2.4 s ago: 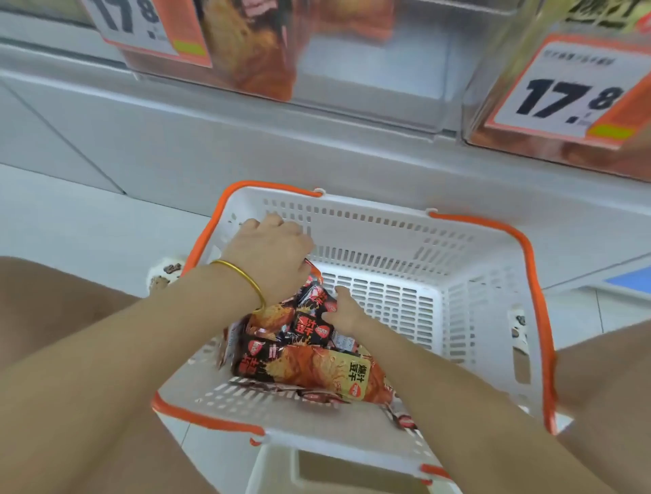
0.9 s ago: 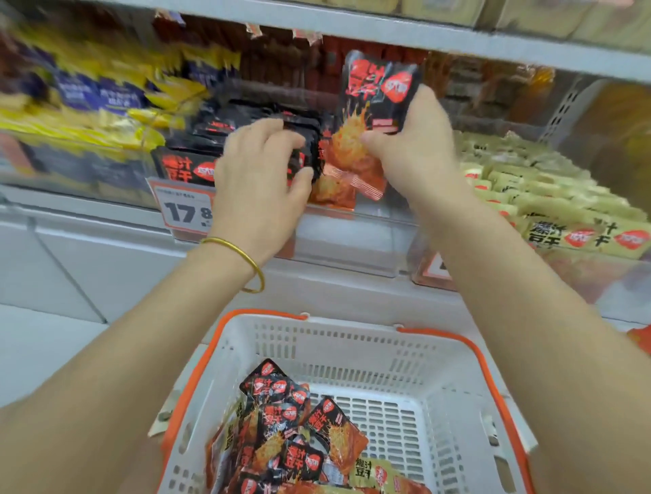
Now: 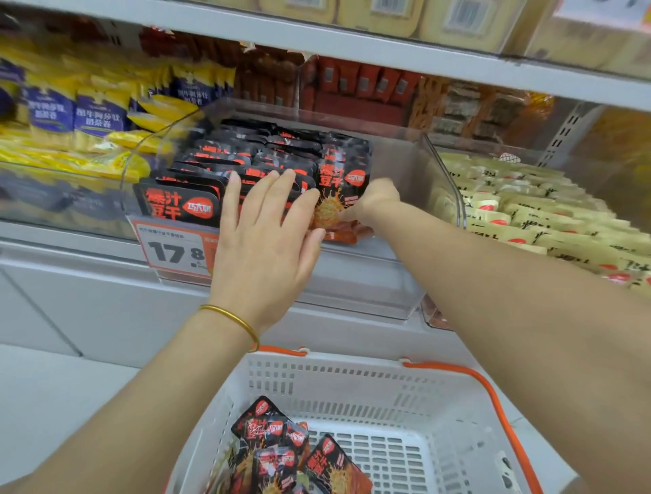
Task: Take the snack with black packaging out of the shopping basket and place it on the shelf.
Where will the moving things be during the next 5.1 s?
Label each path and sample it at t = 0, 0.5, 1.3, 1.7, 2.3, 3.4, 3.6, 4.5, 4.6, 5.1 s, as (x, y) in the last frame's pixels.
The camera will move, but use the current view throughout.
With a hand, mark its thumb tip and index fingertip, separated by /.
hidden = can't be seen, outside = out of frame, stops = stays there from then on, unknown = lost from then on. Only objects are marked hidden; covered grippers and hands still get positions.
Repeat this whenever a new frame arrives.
black snack packet: (341, 194) (352, 211) (352, 211) (352, 211) (352, 211) hidden hidden hidden hidden hidden
black snack packet: (337, 471) (337, 471) (342, 476) (339, 421) (361, 401) (342, 230) (339, 205) (332, 247) stops
black snack packet: outside outside outside outside outside hidden hidden outside outside (362, 424)
left hand: (315, 226)/(305, 198) (331, 403)/(324, 387) (319, 427)/(317, 408) (336, 416)/(321, 405) (357, 350)/(370, 352) (318, 237)/(307, 224) (314, 240)/(311, 220) (331, 424)/(328, 406) (327, 430)/(324, 412) (363, 382)/(357, 362)
right hand: (333, 213)/(351, 206) (367, 400)/(371, 394) outside/(320, 448) (348, 438)/(336, 411) (370, 401)/(367, 379) unknown

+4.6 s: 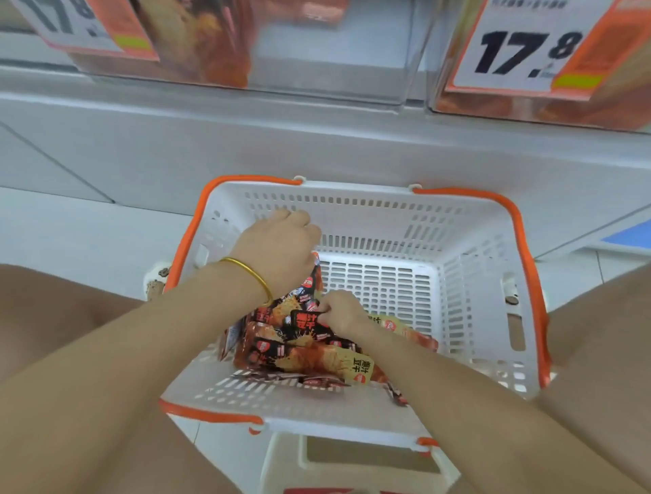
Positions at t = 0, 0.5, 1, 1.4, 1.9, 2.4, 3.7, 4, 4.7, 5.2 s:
black snack packet: (308, 324) (334, 229) outside outside outside outside outside outside hidden hidden
black snack packet: hidden (289, 298) (289, 298) (289, 298) (289, 298) (289, 298) (303, 236) (318, 154) outside outside
left hand: (312, 245)/(314, 232) (339, 188)/(334, 167) outside outside outside (251, 212)/(250, 193) (302, 226)/(299, 189) (323, 97)/(318, 58) outside outside
right hand: (321, 313)/(324, 320) (337, 213)/(335, 196) outside outside outside (305, 230)/(305, 226) (326, 221)/(324, 216) (309, 172)/(310, 138) outside outside

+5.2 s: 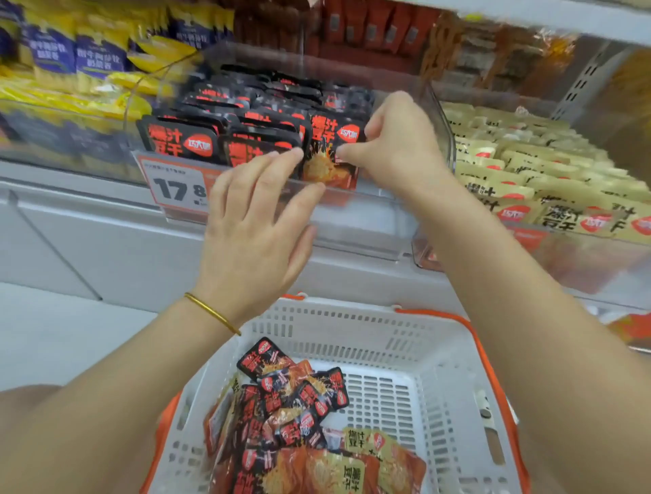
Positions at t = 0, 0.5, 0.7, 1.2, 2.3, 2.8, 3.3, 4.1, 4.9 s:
black snack packet: (295, 409) (294, 411) (289, 421) (325, 338) (335, 161) (323, 155) stops
black snack packet: (328, 389) (328, 389) (328, 389) (328, 389) (328, 389) (328, 389) (323, 415) (319, 356) (361, 132)
left hand: (304, 214)/(308, 179) (294, 378)/(299, 358) (290, 381)/(295, 363) (329, 338)/(320, 328) (310, 198)/(307, 154) (323, 284)/(326, 254) (281, 390)/(288, 361) (321, 339)/(327, 328) (302, 192)/(304, 157)
right hand: (335, 148)/(364, 129) (314, 410)/(320, 388) (314, 408)/(316, 402) (339, 335)/(340, 330) (330, 180)/(349, 178) (348, 283)/(362, 281) (347, 419)/(329, 380) (346, 357)/(362, 320) (347, 163)/(363, 132)

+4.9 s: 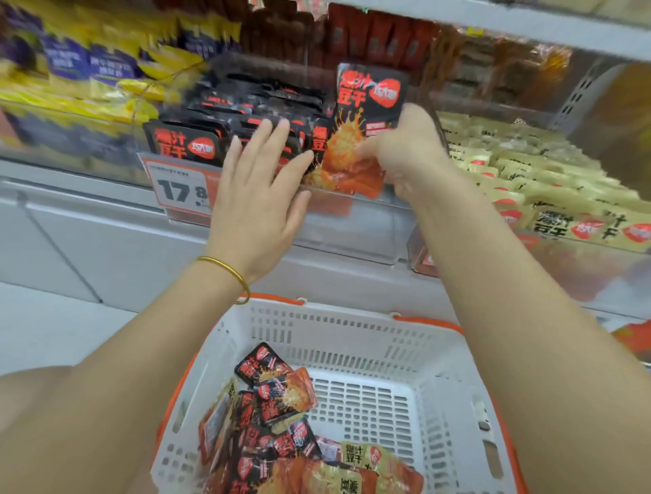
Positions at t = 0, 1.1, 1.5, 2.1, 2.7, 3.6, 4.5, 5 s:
black snack packet: (359, 130) (326, 185) (326, 185) (326, 185) (326, 185) (326, 185) hidden hidden
black snack packet: (285, 395) (285, 395) (285, 395) (270, 407) (309, 351) (373, 108) (329, 171) (324, 186)
left hand: (301, 187)/(303, 154) (295, 229)/(301, 214) (268, 343)/(263, 330) (272, 345)/(263, 336) (289, 341)/(267, 348) (288, 162)/(276, 123) (289, 198)/(288, 148) (258, 300)/(261, 281)
right hand: (345, 160)/(361, 131) (338, 177)/(368, 163) (322, 371)/(326, 362) (284, 402)/(301, 405) (326, 370)/(328, 365) (355, 141)/(363, 111) (328, 176)/(354, 169) (283, 374)/(294, 358)

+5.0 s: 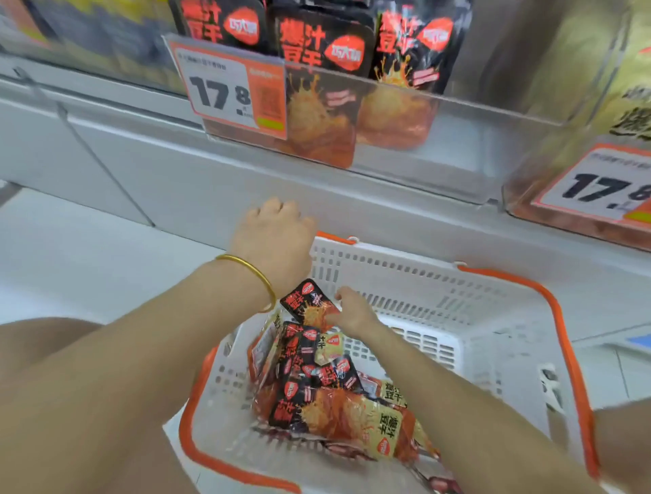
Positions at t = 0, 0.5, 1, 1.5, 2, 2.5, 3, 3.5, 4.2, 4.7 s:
black snack packet: (311, 306) (311, 311) (392, 255) (462, 6) (406, 77) (397, 106) (397, 106) (397, 106) hidden hidden
black snack packet: (334, 375) (334, 375) (334, 375) (334, 375) (334, 375) (334, 375) (341, 377) (393, 280) (415, 70) (411, 90)
left hand: (305, 238)/(309, 216) (296, 254)/(296, 243) (376, 212)/(381, 190) (354, 132)/(368, 76) (331, 137)/(368, 67) (302, 242)/(315, 213) (328, 272)/(338, 233) (393, 249)/(382, 236) (343, 101)/(362, 71) (341, 113)/(363, 79)
right hand: (325, 314)/(337, 300) (323, 316)/(326, 317) (386, 256)/(391, 225) (448, 29)/outside (397, 83)/(445, 59) (348, 259)/(358, 250) (348, 362)/(347, 357) (414, 261)/(410, 243) (408, 67)/(435, 38) (430, 54)/outside

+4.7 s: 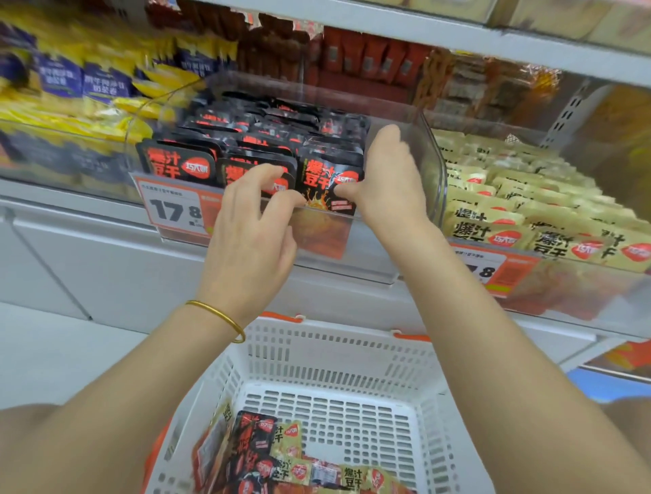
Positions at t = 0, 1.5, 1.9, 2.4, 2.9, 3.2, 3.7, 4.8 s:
black snack packet: (252, 438) (309, 373) (359, 208) (331, 204) (327, 212) (327, 212) (327, 212) hidden
black snack packet: hidden (250, 467) (250, 467) (250, 467) (250, 467) (246, 458) (327, 339) (324, 215)
left hand: (274, 225)/(289, 202) (308, 351)/(301, 338) (310, 219)/(305, 196) (274, 228)/(286, 203) (268, 235)/(284, 207) (266, 332)/(270, 318) (323, 323)/(320, 312) (269, 226)/(282, 200)
right hand: (337, 184)/(369, 151) (327, 348)/(329, 351) (349, 230)/(363, 198) (345, 191)/(358, 164) (347, 189)/(376, 169) (262, 416)/(278, 426) (339, 318)/(340, 308) (327, 204)/(351, 167)

